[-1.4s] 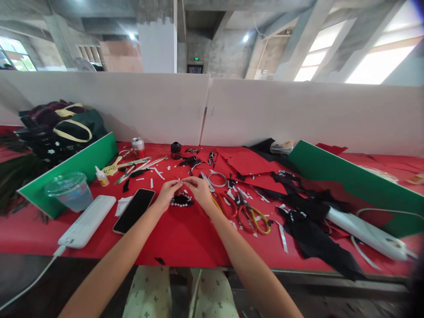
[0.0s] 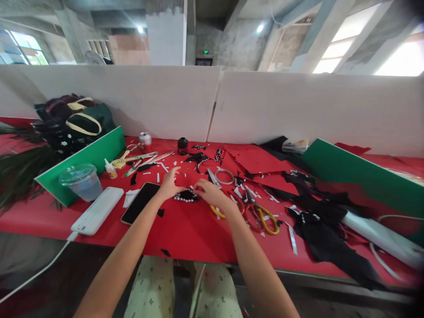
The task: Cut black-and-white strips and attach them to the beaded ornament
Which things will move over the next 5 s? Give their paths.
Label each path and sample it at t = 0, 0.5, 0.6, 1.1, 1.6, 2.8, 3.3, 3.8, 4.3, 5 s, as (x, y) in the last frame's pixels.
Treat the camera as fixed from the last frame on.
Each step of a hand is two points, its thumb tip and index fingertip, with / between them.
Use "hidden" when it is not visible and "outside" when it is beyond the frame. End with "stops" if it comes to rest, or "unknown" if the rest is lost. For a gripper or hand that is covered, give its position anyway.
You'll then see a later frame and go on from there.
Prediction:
left hand: (185, 188)/(181, 169) (189, 201)/(188, 174) (189, 201)/(188, 175) (189, 201)/(188, 176) (191, 202)/(193, 178) (192, 189)/(194, 185) (183, 194)/(191, 185) stops
right hand: (195, 190)/(193, 192) (196, 198)/(194, 202) (197, 198)/(194, 202) (196, 192)/(193, 197) (196, 187)/(195, 184) (196, 186)/(194, 185) (194, 194)/(191, 195) stops

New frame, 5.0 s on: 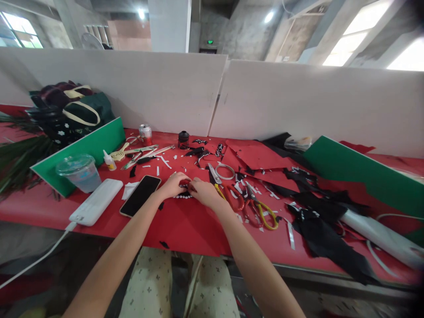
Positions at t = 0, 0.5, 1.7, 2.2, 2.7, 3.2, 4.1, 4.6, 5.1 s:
left hand: (185, 189)/(192, 182) (185, 189)/(191, 182) (187, 191)/(191, 183) (187, 191)/(191, 183) (187, 191)/(191, 182) (187, 192)/(191, 182) (175, 178)/(178, 171) unknown
right hand: (192, 190)/(190, 189) (190, 191)/(190, 189) (198, 197)/(194, 198) (197, 196)/(195, 196) (194, 196)/(193, 197) (196, 191)/(194, 196) (193, 191)/(192, 189) stops

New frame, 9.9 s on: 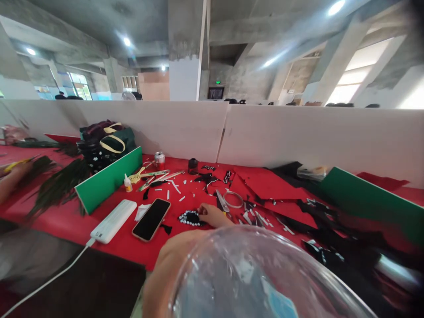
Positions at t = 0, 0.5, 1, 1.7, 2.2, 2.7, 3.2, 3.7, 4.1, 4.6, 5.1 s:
right hand: (201, 218)/(199, 215) (201, 218)/(200, 215) (201, 218)/(200, 215) (205, 207)/(205, 206) (203, 209)/(197, 208) (203, 211)/(200, 210) (205, 207)/(203, 206) (203, 210)/(202, 209) (202, 212)/(199, 212) (204, 207)/(201, 208) (208, 204)/(205, 202)

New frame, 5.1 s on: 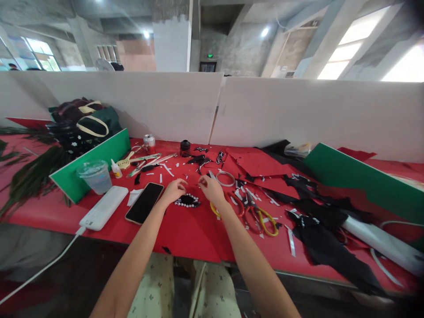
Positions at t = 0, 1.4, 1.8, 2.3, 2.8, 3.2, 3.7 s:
black ornament with white beads: (187, 201) (185, 193) (183, 192) (183, 192) (187, 193) (187, 199) (189, 200)
left hand: (184, 193)/(187, 186) (186, 187)/(181, 175) (185, 185)/(180, 173) (186, 186)/(182, 173) (184, 187)/(185, 175) (185, 191)/(186, 181) (184, 181)/(182, 178)
right hand: (201, 184)/(198, 183) (204, 184)/(198, 170) (191, 186)/(190, 184) (194, 184)/(191, 185) (197, 179)/(196, 180) (214, 176)/(211, 175) (210, 181)/(205, 179)

